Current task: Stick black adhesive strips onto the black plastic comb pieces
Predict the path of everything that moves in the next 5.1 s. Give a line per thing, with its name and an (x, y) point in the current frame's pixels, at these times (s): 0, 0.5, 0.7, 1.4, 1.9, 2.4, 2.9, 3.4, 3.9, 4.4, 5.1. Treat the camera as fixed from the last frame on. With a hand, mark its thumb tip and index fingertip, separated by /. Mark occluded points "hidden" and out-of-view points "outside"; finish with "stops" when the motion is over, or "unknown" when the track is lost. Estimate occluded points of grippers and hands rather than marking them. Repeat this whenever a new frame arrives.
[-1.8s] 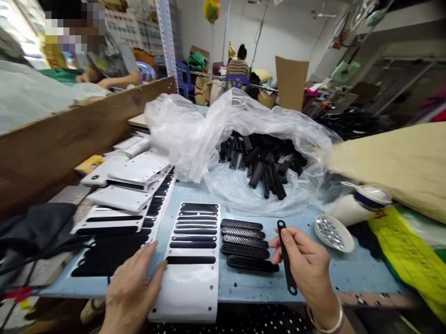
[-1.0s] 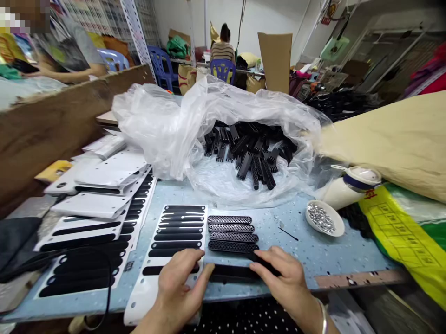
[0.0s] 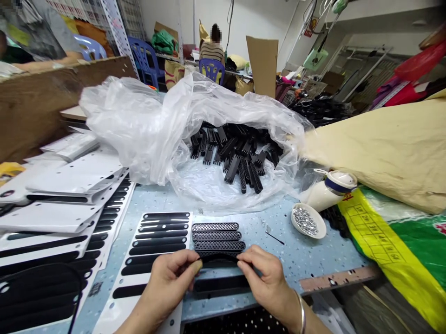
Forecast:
black adhesive strip: (220, 256) (218, 261) (216, 261) (230, 259) (228, 248) (230, 254) (214, 256) stops
left hand: (203, 261)/(201, 272) (205, 259)/(201, 269) (203, 259)/(199, 269) (198, 257)/(203, 247) (200, 248)/(201, 242) (191, 264)/(201, 252) (192, 261)/(200, 258) (194, 260)/(199, 259) (194, 258)/(200, 255) stops
right hand: (246, 260)/(237, 259) (234, 264)/(227, 251) (236, 268)/(229, 255) (248, 261)/(246, 257) (244, 251)/(241, 246) (243, 257)/(240, 254) (228, 256)/(224, 253) stops

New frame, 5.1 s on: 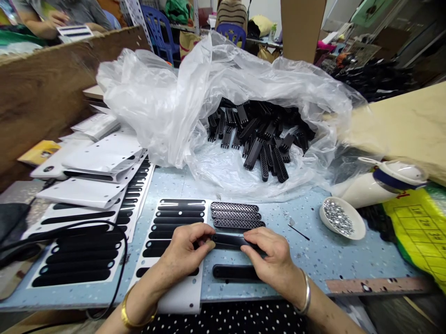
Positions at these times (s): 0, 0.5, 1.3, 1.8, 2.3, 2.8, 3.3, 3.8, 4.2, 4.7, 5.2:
white backing sheet with black strips: (171, 250) (171, 250) (171, 250) (171, 250) (171, 250) (171, 250) (171, 250) (153, 272) outside outside (132, 287)
black adhesive strip: (230, 240) (230, 240) (232, 240) (234, 241) (235, 240) (240, 241) (240, 242) (233, 258) stops
black adhesive strip: hidden hidden hidden hidden hidden hidden hidden hidden outside outside (233, 252)
black plastic comb piece: (230, 244) (230, 244) (232, 242) (234, 243) (235, 242) (240, 243) (240, 244) (233, 261) stops
left hand: (210, 241)/(217, 238) (211, 238)/(217, 239) (219, 240)/(221, 236) (220, 233)/(219, 242) (220, 233)/(219, 241) (219, 233)/(219, 239) (219, 238)/(221, 234) (109, 320)/(108, 331) outside outside (130, 260)/(136, 239)
right hand: (245, 243)/(241, 241) (245, 242)/(242, 241) (246, 243)/(242, 242) (246, 244)/(244, 240) (250, 246)/(244, 237) (279, 235)/(269, 230) (267, 237)/(262, 246) (162, 313)/(144, 301) outside outside (223, 239)/(220, 233)

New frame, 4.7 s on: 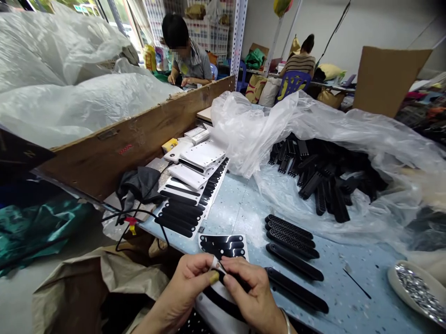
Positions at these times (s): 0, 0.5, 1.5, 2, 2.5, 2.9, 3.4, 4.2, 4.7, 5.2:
white backing sheet with black strips: (222, 283) (226, 239) (250, 215) stops
black adhesive strip: (226, 272) (316, 240) (325, 275) (292, 243) (297, 239) (300, 241) (311, 249) (290, 240) stops
left hand: (223, 274)/(222, 278) (217, 224)/(218, 213) (276, 241)/(273, 248) (296, 237)/(285, 244) (289, 232)/(280, 231) (286, 229)/(280, 229) (271, 233)/(274, 234) stops
right hand: (227, 277)/(218, 272) (309, 229)/(304, 226) (327, 271)/(315, 267) (309, 254)/(293, 239) (312, 251)/(306, 243) (315, 251)/(314, 248) (320, 254)/(317, 251) (304, 247)/(302, 241) stops

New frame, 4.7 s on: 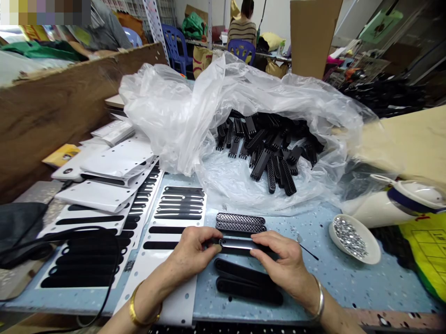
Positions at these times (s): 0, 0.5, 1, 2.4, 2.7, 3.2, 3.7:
left hand: (219, 247)/(226, 244) (218, 247)/(226, 243) (219, 247)/(226, 244) (226, 237)/(226, 244) stops
right hand: (254, 248)/(250, 242) (252, 247)/(249, 243) (252, 247)/(249, 243) (252, 247)/(249, 243) (256, 248)/(250, 241) (275, 239)/(265, 235) (268, 238)/(263, 245)

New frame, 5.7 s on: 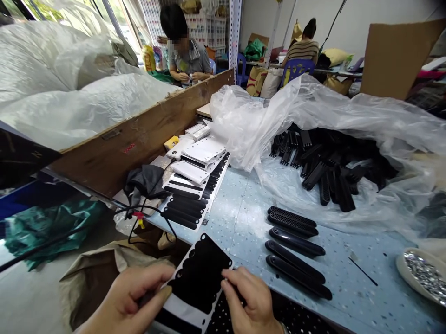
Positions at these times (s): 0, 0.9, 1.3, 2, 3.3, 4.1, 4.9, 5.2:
white backing sheet with black strips: (192, 288) (205, 295) (214, 288) (219, 219) (237, 204) stops
black adhesive strip: hidden (218, 281) (228, 256) (323, 259) (310, 229) (305, 230) (290, 224) (289, 224)
black plastic comb piece: (293, 225) (293, 225) (293, 225) (293, 225) (293, 225) (286, 228) stops
left hand: (175, 291)/(180, 285) (202, 273)/(209, 273) (216, 269)/(223, 268) (219, 184)/(219, 186) (276, 222)/(274, 226) (268, 220)/(273, 215) (272, 220)/(276, 221) (271, 221)/(275, 219)
right hand: (228, 286)/(220, 275) (219, 281)/(212, 265) (233, 252)/(224, 264) (311, 259)/(312, 249) (329, 243)/(326, 237) (319, 238)/(316, 233) (306, 231)/(303, 227) (306, 231)/(302, 227)

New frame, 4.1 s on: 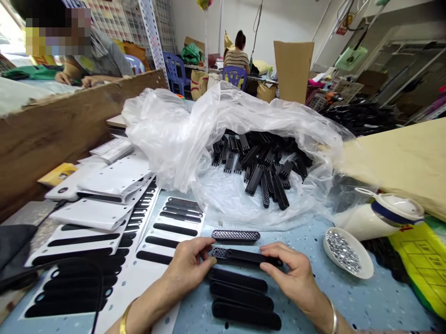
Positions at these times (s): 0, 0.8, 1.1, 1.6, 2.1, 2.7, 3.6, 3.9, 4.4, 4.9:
black adhesive strip: (251, 257) (234, 256) stops
left hand: (212, 258)/(219, 247) (215, 259)/(221, 256) (214, 259)/(220, 252) (214, 259)/(221, 252) (215, 258)/(220, 253) (216, 258)/(220, 254) (218, 256)/(221, 254) (219, 242)/(218, 254) (221, 247)/(221, 259) (218, 249)/(220, 250)
right hand: (264, 262)/(261, 257) (251, 260)/(247, 256) stops

